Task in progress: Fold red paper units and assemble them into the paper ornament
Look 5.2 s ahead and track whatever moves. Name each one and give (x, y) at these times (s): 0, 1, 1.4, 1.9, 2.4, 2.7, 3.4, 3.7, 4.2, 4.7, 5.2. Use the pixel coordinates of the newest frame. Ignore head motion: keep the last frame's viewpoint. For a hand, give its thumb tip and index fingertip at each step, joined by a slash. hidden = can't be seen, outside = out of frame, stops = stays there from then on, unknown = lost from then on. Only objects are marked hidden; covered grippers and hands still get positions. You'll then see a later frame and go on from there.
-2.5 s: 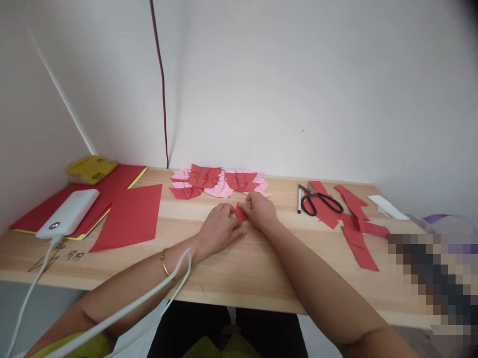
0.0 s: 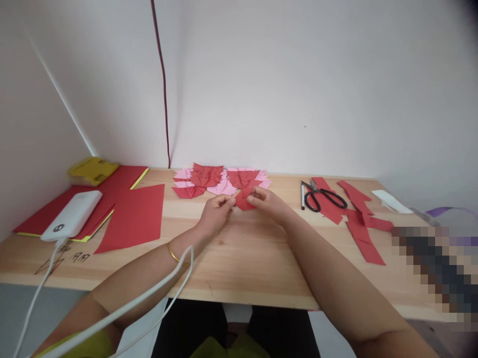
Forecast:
right hand: (247, 197)/(244, 198) (243, 201)/(241, 197) (241, 202)/(240, 202) (240, 202)/(238, 202) (240, 202)/(239, 202) stops

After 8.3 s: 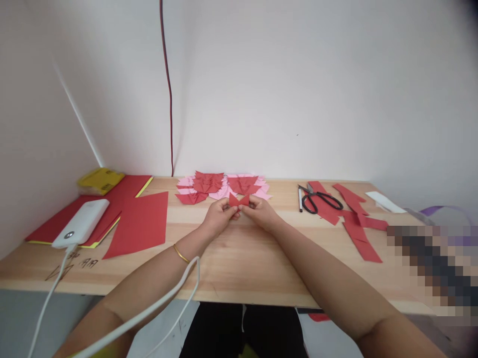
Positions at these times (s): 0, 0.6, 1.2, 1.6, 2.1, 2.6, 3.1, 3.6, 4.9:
right hand: (240, 207)/(239, 206) (241, 204)/(240, 205) (244, 197)/(246, 205) (242, 201)/(243, 203) (241, 202)/(247, 205) stops

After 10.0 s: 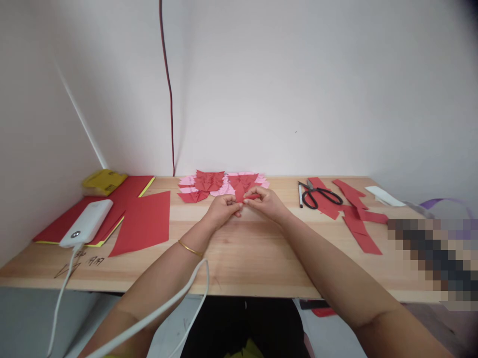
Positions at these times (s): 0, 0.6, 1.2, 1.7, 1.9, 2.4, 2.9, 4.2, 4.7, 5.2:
folded red paper unit: (242, 196) (243, 196) (244, 196) (242, 196) (244, 195) (242, 194) (244, 196) (250, 203) (244, 206) (243, 208)
right hand: (246, 201)/(247, 198) (245, 202)/(245, 197) (243, 201)/(245, 204) (244, 196)/(245, 205) (243, 199)/(245, 204) (243, 197)/(243, 203) (248, 192)/(247, 202) (244, 198)/(244, 196) (244, 202)/(242, 197) (243, 205)/(241, 201)

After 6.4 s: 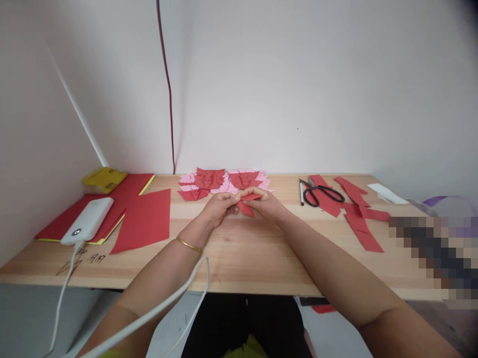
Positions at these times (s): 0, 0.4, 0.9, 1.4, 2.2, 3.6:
folded red paper unit: (247, 204) (248, 201) (247, 200) (248, 193) (245, 194) (244, 194)
right hand: (244, 202)/(242, 195) (243, 196)/(241, 201) (244, 198)/(242, 199) (244, 200)/(243, 202) (249, 190)/(246, 194) (245, 196)/(246, 195)

